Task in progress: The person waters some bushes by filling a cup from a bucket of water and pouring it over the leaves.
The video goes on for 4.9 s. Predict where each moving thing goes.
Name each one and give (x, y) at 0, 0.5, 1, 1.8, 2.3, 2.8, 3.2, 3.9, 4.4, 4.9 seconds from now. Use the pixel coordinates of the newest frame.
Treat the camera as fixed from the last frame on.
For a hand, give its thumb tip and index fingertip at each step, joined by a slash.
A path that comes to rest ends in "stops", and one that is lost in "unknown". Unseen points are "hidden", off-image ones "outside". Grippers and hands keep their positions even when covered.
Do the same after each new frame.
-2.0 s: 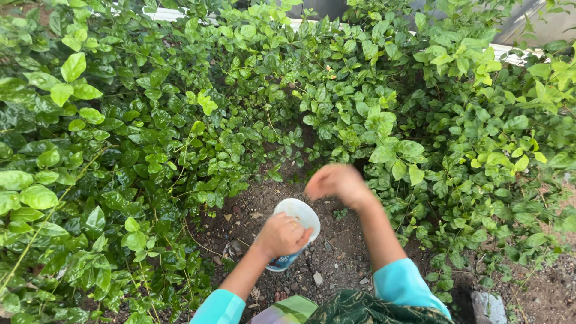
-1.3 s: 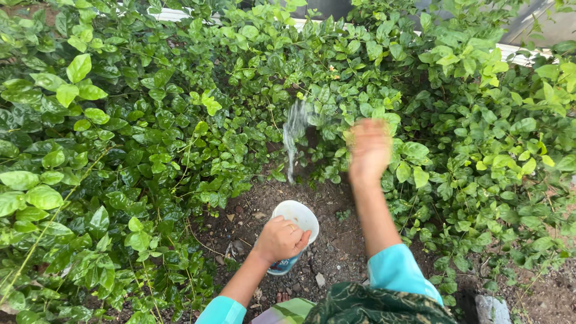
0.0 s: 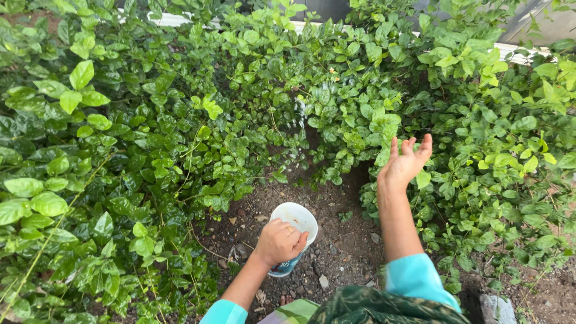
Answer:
small white plastic bucket with blue label: (289, 239) (300, 247) (299, 250) (296, 250) (287, 241) (292, 245) (289, 246) (287, 248) (284, 254) (282, 250)
left hand: (307, 235)/(293, 243) (322, 253)/(309, 258) (318, 253)/(305, 259) (319, 252)/(306, 257) (308, 241)/(294, 250) (313, 244)/(301, 251) (307, 246)/(295, 253) (306, 246)/(294, 253) (308, 253)/(296, 260) (303, 246)/(289, 255)
right hand: (407, 142)/(421, 135) (301, 249)/(297, 248) (316, 218)/(314, 219) (299, 257)/(296, 249) (347, 154)/(363, 142) (300, 236)/(290, 235) (302, 241)/(295, 240) (301, 222)/(295, 221) (292, 260)/(285, 256) (357, 114)/(387, 88)

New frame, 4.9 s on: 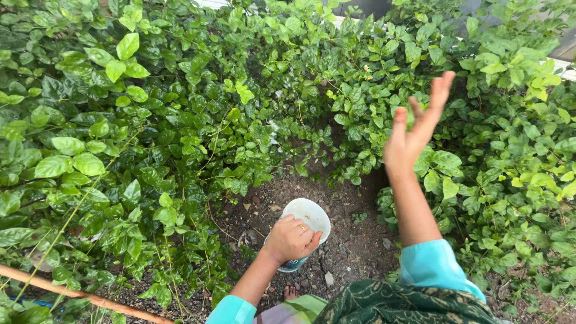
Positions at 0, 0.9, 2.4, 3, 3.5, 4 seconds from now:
left hand: (320, 233)/(305, 241) (322, 240)/(309, 247) (314, 237)/(301, 245) (308, 238)/(296, 248) (308, 236)/(295, 245) (312, 241)/(299, 248)
right hand: (396, 107)/(433, 82) (299, 247)/(296, 242) (306, 237)/(300, 232) (309, 189)/(304, 187) (349, 125)/(355, 106) (298, 249)/(291, 242)

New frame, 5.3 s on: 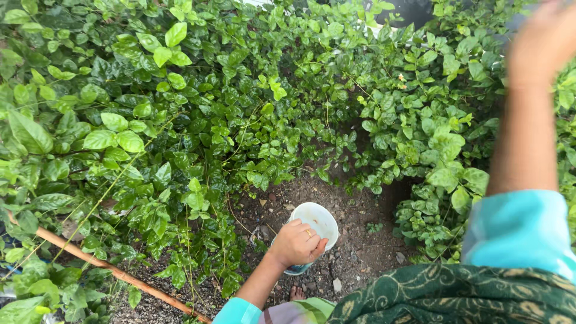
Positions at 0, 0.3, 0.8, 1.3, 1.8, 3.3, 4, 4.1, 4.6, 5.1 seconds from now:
small white plastic bucket with blue label: (307, 238) (308, 234) (310, 236) (319, 240) (325, 237) (333, 236) (332, 232) (329, 234) (327, 239) (331, 231)
left hand: (325, 238)/(311, 245) (325, 234)/(312, 241) (331, 241)/(317, 246) (342, 247)/(327, 251) (340, 241)/(325, 246) (339, 247)/(327, 247) (345, 241)/(331, 244) (346, 244)/(333, 246) (343, 251)/(327, 250) (342, 238)/(326, 242)
right hand: (541, 17)/(542, 14) (529, 40)/(563, 25) (332, 235)/(317, 224) (317, 250)/(311, 241) (356, 198)/(350, 199) (340, 234)/(335, 237) (336, 227)/(324, 217) (328, 237)/(319, 227) (314, 259)/(309, 257) (476, 127)/(501, 103)

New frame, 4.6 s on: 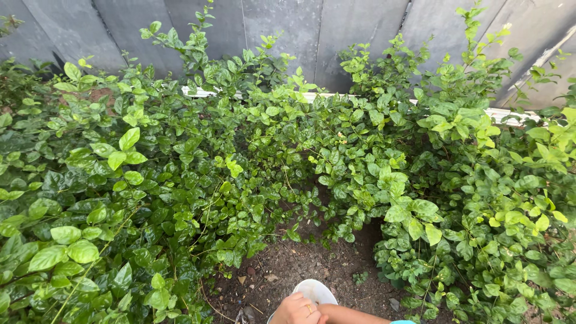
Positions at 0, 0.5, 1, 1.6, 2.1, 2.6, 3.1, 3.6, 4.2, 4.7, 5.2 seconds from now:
small white plastic bucket with blue label: (306, 306) (304, 296) (304, 301) (302, 307) (305, 310) (303, 314) (304, 317) (305, 319) outside (302, 315) outside
left hand: (324, 315)/(308, 318) (316, 301)/(302, 310) (317, 307)/(303, 316) (320, 319)/(308, 319) outside (316, 320)/outside (320, 317)/outside (324, 323)/outside (319, 323)/outside (319, 313)/(306, 323) (321, 323)/outside
right hand: outside (395, 171)/(405, 150) (325, 244)/(319, 238) outside/(297, 322) outside/(301, 317) (323, 246)/(320, 244) (399, 191)/(391, 185) (302, 322)/(300, 316) (340, 250)/(335, 255) (345, 243)/(338, 241) outside

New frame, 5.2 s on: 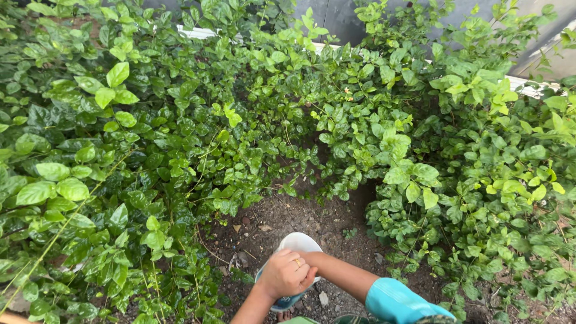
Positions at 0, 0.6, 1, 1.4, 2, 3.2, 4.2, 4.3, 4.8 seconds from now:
small white plastic bucket with blue label: (290, 270) (289, 254) (297, 260) (303, 264) (301, 186) (293, 235) (296, 195) (297, 201) (303, 222)
left hand: (314, 269)/(302, 276) (307, 255)/(292, 264) (319, 250)/(304, 259) (344, 231)/(322, 237) (314, 174)/(300, 187) (321, 200)/(305, 212) (314, 175)/(300, 187) (312, 178)/(298, 191) (332, 201)/(315, 212)
right hand: (290, 273)/(287, 270) (396, 153)/(402, 142) (340, 192)/(335, 192) (341, 217)/(323, 212) (359, 126)/(362, 127) (321, 153)/(312, 155) (354, 121)/(352, 127) (357, 123)/(352, 128) (340, 150)/(334, 152)

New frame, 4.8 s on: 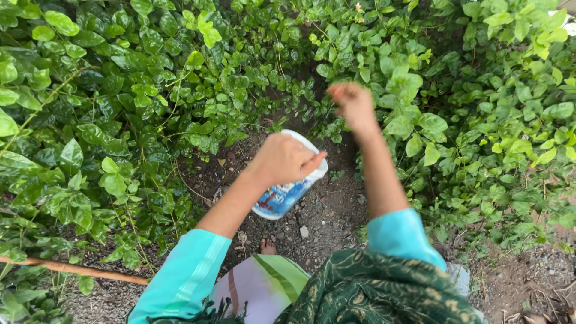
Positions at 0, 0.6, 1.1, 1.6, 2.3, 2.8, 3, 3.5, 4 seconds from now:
small white plastic bucket with blue label: (287, 178) (286, 209) (298, 167) (292, 170) (290, 187) (530, 30) (403, 42) (262, 193) (190, 229)
left hand: (324, 157)/(303, 167) (331, 180)/(309, 183) (318, 150)/(300, 160) (310, 156)/(292, 166) (304, 155)/(300, 155) (267, 143)/(267, 138) (261, 155)/(261, 148) (238, 208)/(238, 207) (206, 257)/(206, 259)
right hand: (340, 90)/(333, 92) (300, 157)/(293, 154) (377, 94)/(376, 97) (367, 74)/(365, 75) (311, 181)/(308, 174) (542, 57)/(516, 29) (446, 60)/(426, 45) (260, 196)/(268, 185) (201, 240)/(202, 226)

